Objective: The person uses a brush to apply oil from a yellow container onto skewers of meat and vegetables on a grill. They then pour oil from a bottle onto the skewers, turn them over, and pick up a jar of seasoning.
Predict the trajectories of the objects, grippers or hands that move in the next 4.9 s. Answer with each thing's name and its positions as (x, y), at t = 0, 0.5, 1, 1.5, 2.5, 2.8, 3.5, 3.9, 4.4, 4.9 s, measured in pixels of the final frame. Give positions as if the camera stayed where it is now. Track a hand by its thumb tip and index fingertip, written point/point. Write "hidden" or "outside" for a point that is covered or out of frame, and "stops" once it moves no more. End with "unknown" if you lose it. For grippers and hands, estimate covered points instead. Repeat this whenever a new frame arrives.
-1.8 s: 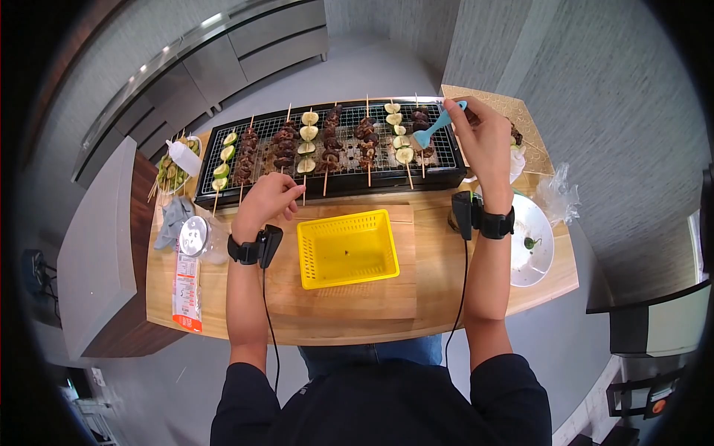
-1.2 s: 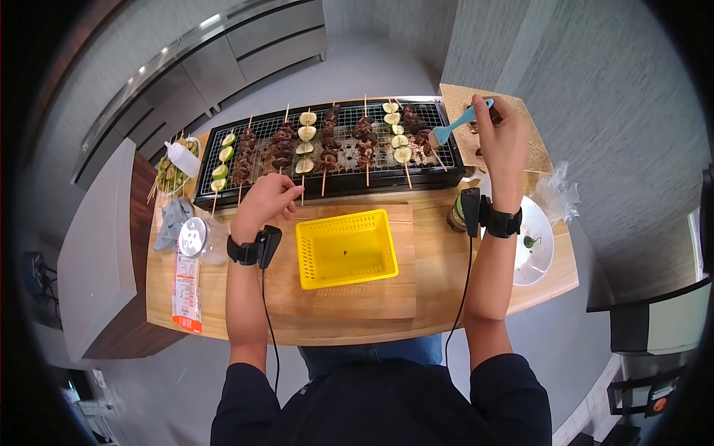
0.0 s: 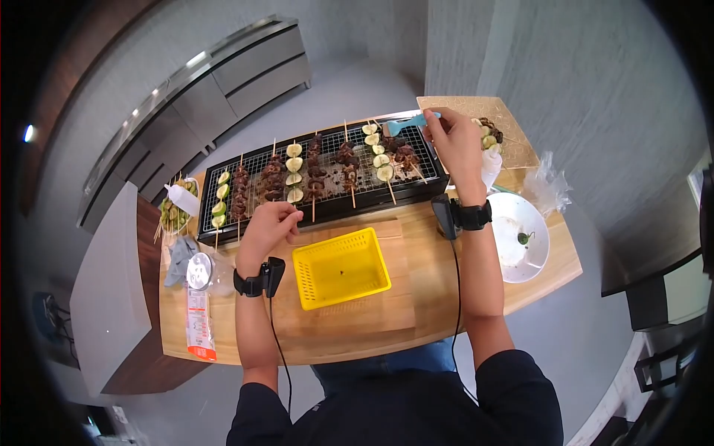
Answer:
blue basting brush: (408, 123) (419, 124) (414, 120) (407, 128) (433, 129) (432, 130) (432, 128) (441, 129) (429, 130) (431, 127)
left hand: (299, 213)/(296, 221) (302, 220)/(300, 225) (301, 220)/(299, 226) (299, 221)/(297, 227) (384, 191)/(379, 202) (408, 186)/(402, 199) (420, 180)/(419, 186) (420, 179)/(420, 185) stops
right hand: (428, 113)/(429, 116) (441, 115)/(442, 119) (434, 116)/(434, 117) (433, 114)/(433, 119) (457, 112)/(460, 117) (454, 113)/(455, 118) (459, 111)/(459, 117) (464, 112)/(465, 116) (451, 112)/(453, 116) (454, 111)/(454, 115)

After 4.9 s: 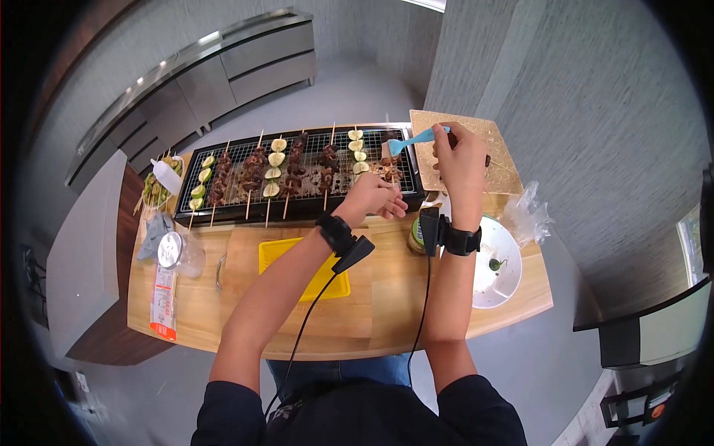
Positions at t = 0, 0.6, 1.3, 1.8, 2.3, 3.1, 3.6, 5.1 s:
blue basting brush: (413, 140) (419, 131) (412, 140) (413, 137) (402, 149) (383, 130) (379, 131) (371, 137)
left hand: (399, 188)/(401, 198) (407, 190)/(409, 198) (395, 189)/(394, 199) (345, 190)/(345, 202) (243, 202)/(248, 213) (265, 213)/(267, 227) (257, 189)/(253, 203) (288, 208)/(278, 217)
right hand: (438, 127)/(439, 131) (444, 123)/(444, 127) (434, 130)/(434, 134) (432, 129)/(434, 133) (421, 130)/(428, 138) (403, 128)/(404, 126) (392, 138)/(393, 129) (389, 134)/(387, 129)

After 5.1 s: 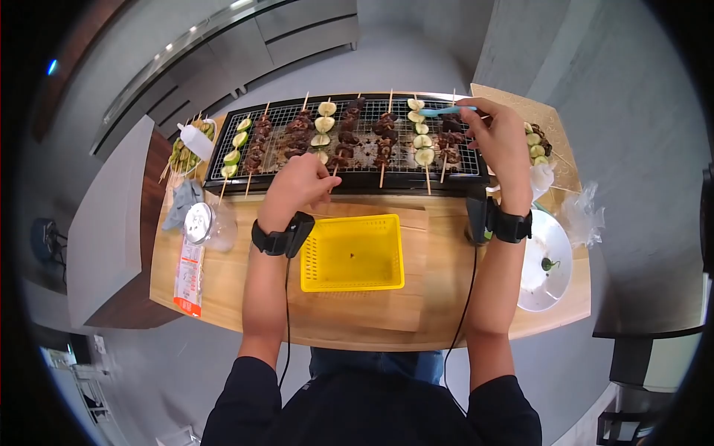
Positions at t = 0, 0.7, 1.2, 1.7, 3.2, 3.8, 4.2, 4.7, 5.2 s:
blue basting brush: (443, 110) (440, 119) (444, 118) (448, 126) (456, 138) (454, 133) (427, 110) (436, 108) (425, 115)
left hand: (339, 183)/(326, 192) (342, 184)/(328, 192) (338, 182)/(325, 190) (338, 183)/(326, 192) (336, 180)/(324, 189) (368, 182)/(368, 176) (386, 209)/(388, 187) (378, 203)/(373, 185) (379, 204)/(374, 186)
right hand: (465, 110)/(462, 104) (462, 114)/(459, 109) (470, 113)/(467, 106) (470, 118)/(468, 115) (477, 125)/(478, 121) (475, 119)/(473, 110) (446, 112)/(443, 103) (458, 109)/(456, 103) (454, 108)/(451, 106)

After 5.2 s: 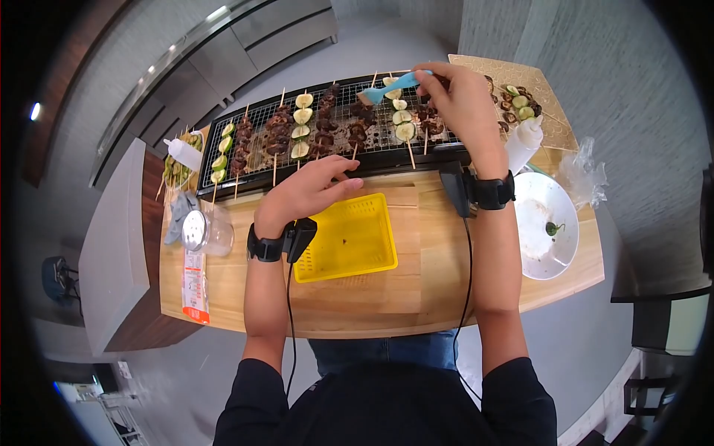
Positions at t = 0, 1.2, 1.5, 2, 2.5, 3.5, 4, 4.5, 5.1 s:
blue basting brush: (392, 87) (399, 94) (397, 88) (377, 99) (381, 93) (384, 97) (412, 83) (415, 83) (420, 83)
left hand: (359, 185)/(355, 168) (345, 171)/(345, 161) (331, 158)/(334, 153) (333, 157)/(334, 153) (335, 161)/(337, 156) (337, 159)/(339, 157) (349, 153)/(349, 155) (365, 155)/(353, 170) (372, 164)/(364, 176)
right hand: (420, 75)/(417, 73) (429, 72)/(427, 75) (433, 67)/(430, 71) (413, 74)/(410, 77) (418, 70)/(414, 74) (418, 73)/(418, 80) (449, 60)/(445, 67) unknown

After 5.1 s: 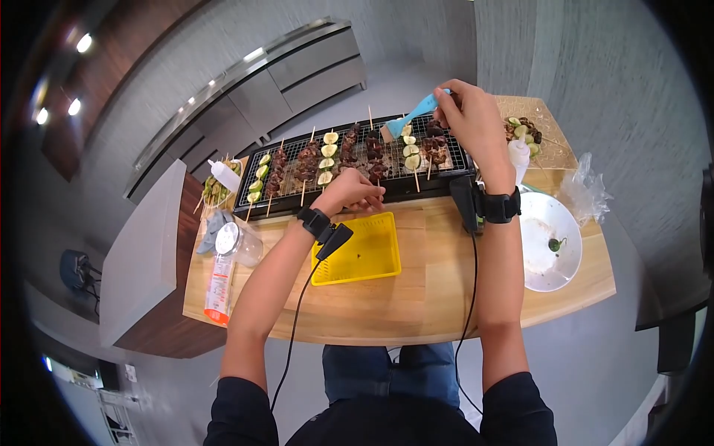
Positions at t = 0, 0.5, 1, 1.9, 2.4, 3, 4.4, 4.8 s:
blue basting brush: (412, 115) (418, 113) (414, 117) (417, 114) (421, 111) (415, 115) (379, 99) (375, 103)
meat skewer: (348, 148) (348, 148) (348, 148) (348, 148) (348, 148) (348, 148) (323, 134) (319, 138)
left hand: (383, 189)/(377, 200) (386, 178)/(384, 190) (385, 177)/(387, 189) (379, 174)/(380, 186) (385, 170)/(388, 182) (382, 174)/(375, 193) (298, 176)/(303, 186) (293, 179)/(298, 191)
right hand: (439, 91)/(438, 98) (447, 90)/(445, 99) (442, 92)/(441, 100) (445, 89)/(444, 93) (450, 87)/(448, 92) (442, 91)/(442, 94) (416, 84)/(414, 84) (413, 89)/(410, 89)

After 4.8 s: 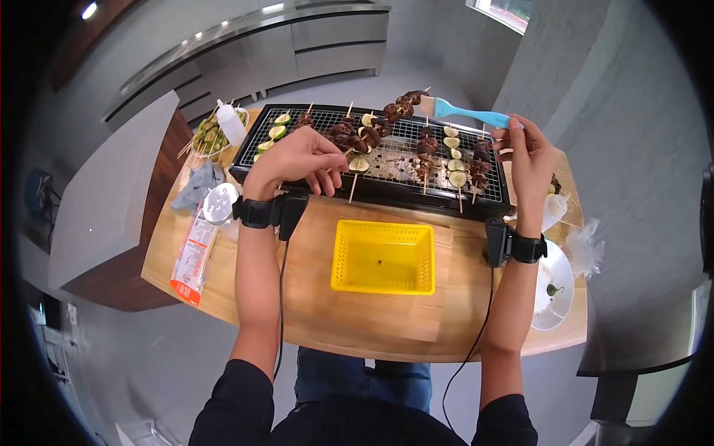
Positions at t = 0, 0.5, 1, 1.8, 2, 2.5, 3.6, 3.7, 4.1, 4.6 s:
blue basting brush: (465, 113) (439, 116) (438, 123) (435, 131) (432, 126) (442, 125) (458, 117) stops
left hand: (343, 159)/(341, 174) (345, 161)/(344, 173) (351, 161)/(350, 173) (359, 161)/(356, 173) (361, 163)/(359, 175) (360, 162)/(357, 174) (359, 161)/(356, 172) (360, 161)/(357, 172) (358, 160)/(356, 170) (354, 160)/(353, 171)
right hand: (514, 120)/(504, 116) (494, 119)/(482, 116) (491, 122)/(478, 120) (482, 126)/(473, 126) (481, 124)/(470, 123) (486, 125)/(477, 123) (496, 124)/(489, 121) stops

